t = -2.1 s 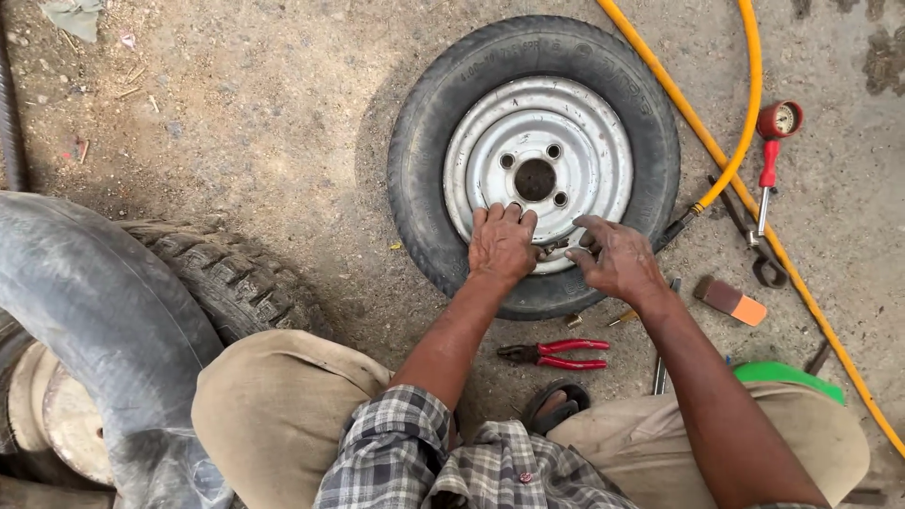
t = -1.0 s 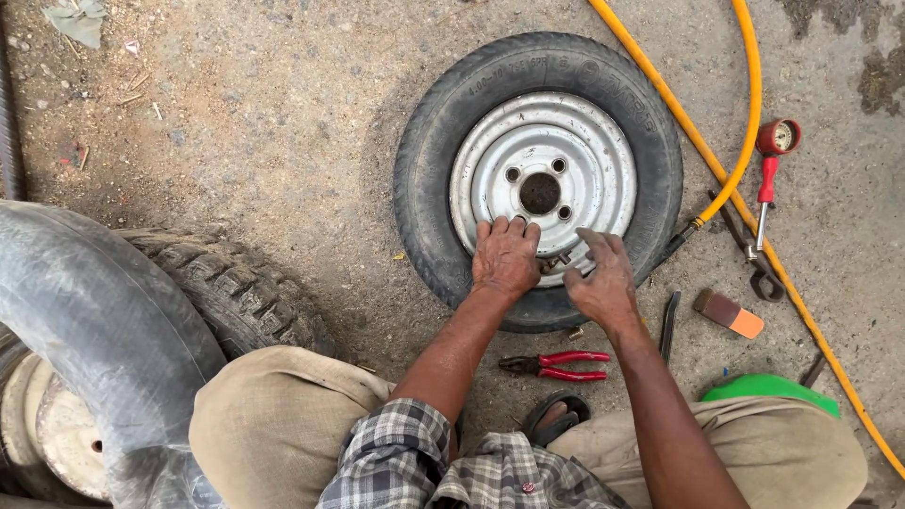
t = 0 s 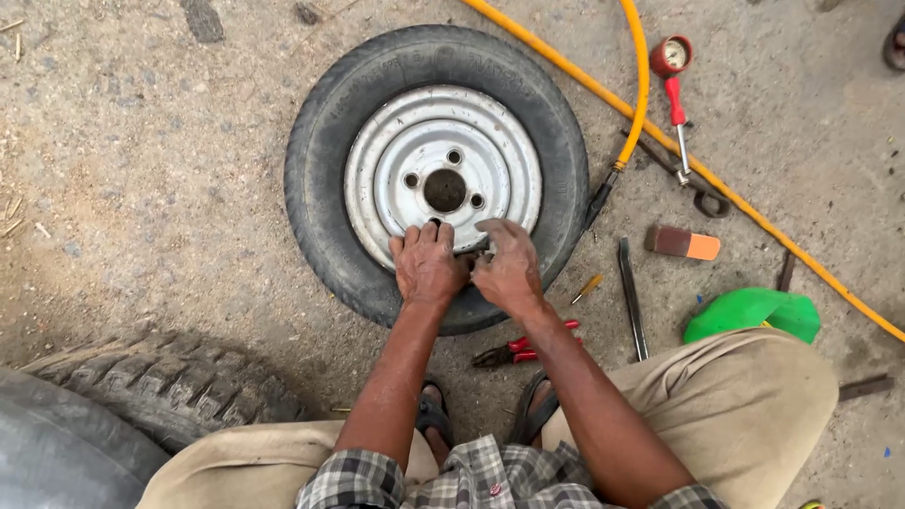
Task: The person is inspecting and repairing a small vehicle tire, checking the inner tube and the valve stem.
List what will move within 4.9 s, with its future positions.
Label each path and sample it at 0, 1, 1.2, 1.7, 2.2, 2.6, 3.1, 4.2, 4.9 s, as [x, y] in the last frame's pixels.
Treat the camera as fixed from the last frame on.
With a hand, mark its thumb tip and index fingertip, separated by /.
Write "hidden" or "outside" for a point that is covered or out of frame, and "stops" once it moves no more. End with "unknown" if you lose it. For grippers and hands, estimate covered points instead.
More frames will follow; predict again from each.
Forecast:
small dark metal valve key: [481, 249] [509, 249] [497, 257] [586, 234] [599, 282] [599, 282] [599, 282] hidden hidden
left hand: [472, 259]/[447, 233] [464, 265]/[447, 235] [468, 267]/[447, 240] [477, 265]/[452, 239] [461, 261]/[442, 209] [453, 257]/[453, 207] [455, 265]/[452, 204] [460, 263]/[441, 228] [467, 266]/[445, 223]
right hand: [485, 255]/[480, 233] [492, 259]/[497, 237] [490, 261]/[499, 234] [576, 234]/[570, 222] [452, 241]/[443, 212] [449, 218]/[432, 225] [451, 208]/[437, 215] [481, 255]/[474, 249] [583, 288]/[601, 295]

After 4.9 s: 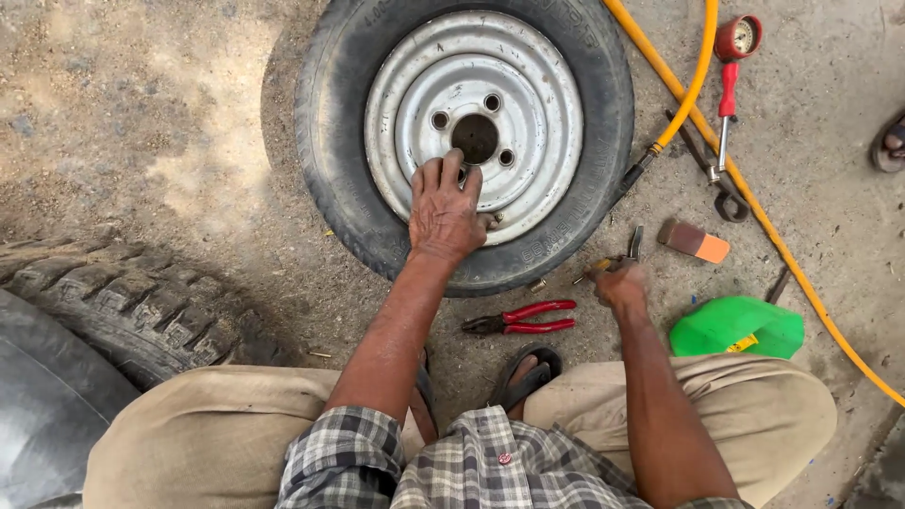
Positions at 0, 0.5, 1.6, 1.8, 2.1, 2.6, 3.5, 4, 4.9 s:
yellow-handled valve core tool: [597, 269] [565, 194] [506, 198] stops
right hand: [586, 267]/[602, 278] [559, 195]/[560, 192] [498, 206]/[498, 165] [501, 206]/[499, 175] [502, 196]/[501, 169] [498, 193]/[500, 165] [496, 202]/[498, 175] [496, 199]/[498, 167] [502, 201]/[494, 190]

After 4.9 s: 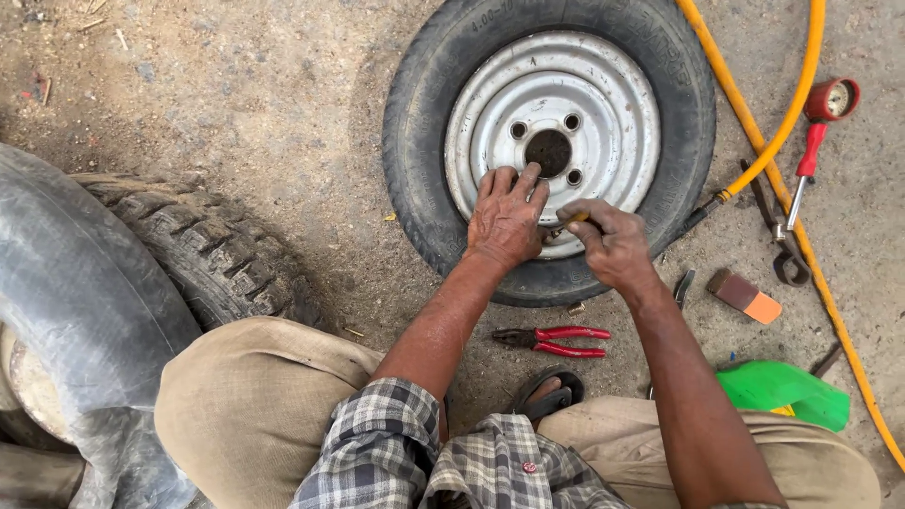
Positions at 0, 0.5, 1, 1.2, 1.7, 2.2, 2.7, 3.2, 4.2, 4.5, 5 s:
yellow-handled valve core tool: [573, 221] [578, 224] [581, 224] [581, 224] [695, 240] [651, 318] stops
air inflator nozzle on yellow hose: [697, 216] [697, 216] [697, 216] [697, 216] [697, 216] [699, 216] [724, 241] [863, 171] [778, 197] [791, 228] [785, 236]
right hand: [571, 225]/[565, 214] [564, 221]/[581, 221] [567, 219]/[583, 222] [567, 219]/[584, 222] [685, 234]/[695, 230] [677, 234]/[694, 229] [711, 243]/[714, 225] outside [745, 156]/[799, 161] [737, 184]/[786, 186] [720, 190]/[783, 182]

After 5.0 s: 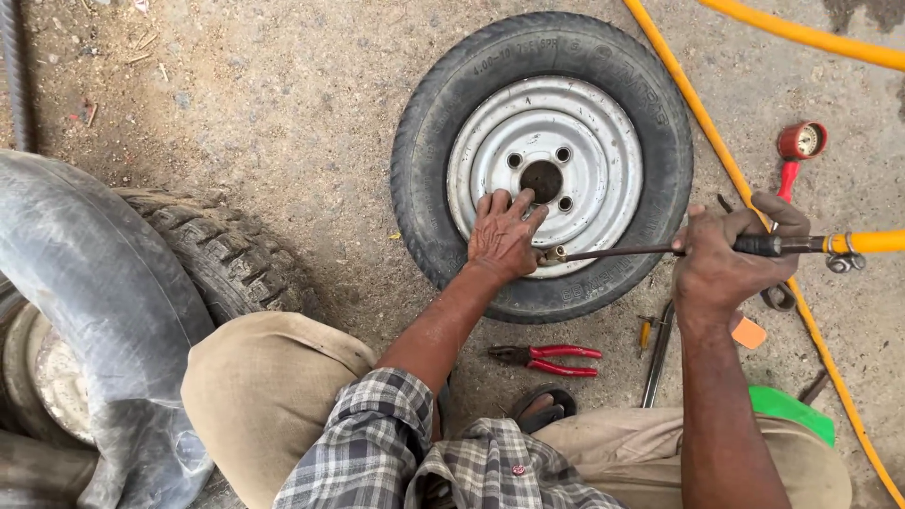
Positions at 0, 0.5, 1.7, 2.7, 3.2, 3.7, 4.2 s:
air inflator nozzle on yellow hose: [749, 245] [741, 248] [736, 256] [755, 246] [754, 247] [731, 247] [730, 244]
right hand: [698, 208]/[753, 200] [689, 215]/[738, 207] [685, 226]/[734, 221] [707, 218]/[749, 211] [700, 217]/[747, 211] [678, 216]/[726, 209] [680, 216]/[728, 208]

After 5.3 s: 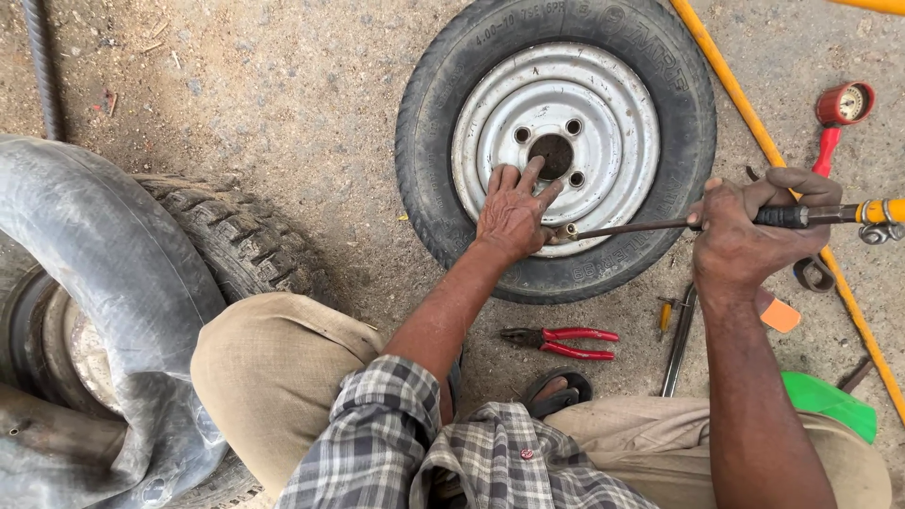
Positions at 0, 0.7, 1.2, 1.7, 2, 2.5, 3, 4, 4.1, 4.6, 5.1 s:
air inflator nozzle on yellow hose: [775, 216] [775, 212] [770, 214] [767, 216] [766, 214] [764, 215] [765, 213] [757, 212] [764, 213] [767, 210] [758, 216]
left hand: [554, 239]/[561, 182] [580, 227]/[558, 239] [576, 226]/[551, 234] [573, 226]/[548, 229] [573, 226]/[550, 234] stops
right hand: [722, 193]/[773, 177] [712, 181]/[769, 176] [763, 191]/[758, 187] [755, 189]/[754, 190] [753, 188]/[750, 189] [753, 186]/[748, 191] [759, 183]/[751, 195] [775, 168]/[727, 197] [780, 171]/[729, 197] [784, 172]/[731, 198] [771, 180]/[722, 204]

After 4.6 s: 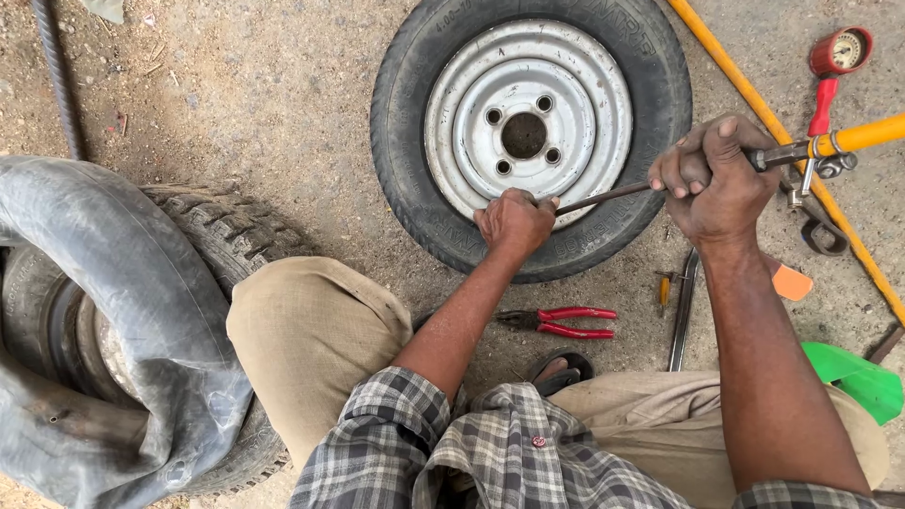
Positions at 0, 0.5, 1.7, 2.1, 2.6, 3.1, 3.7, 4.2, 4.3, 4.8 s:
left hand: [554, 204]/[537, 216] [554, 206]/[537, 218] [552, 202]/[538, 227] [555, 204]/[539, 222] [555, 206]/[535, 221] [553, 207]/[537, 224] [552, 205]/[536, 225] [552, 203]/[536, 220] [552, 203]/[535, 218] [559, 200]/[543, 151]
right hand: [734, 123]/[693, 158] [717, 132]/[680, 165] [733, 130]/[700, 164] [740, 135]/[700, 167] [739, 134]/[703, 168] [732, 132]/[697, 164] [749, 126]/[699, 168] [747, 125]/[703, 166] [750, 124]/[703, 165] [736, 129]/[693, 168]

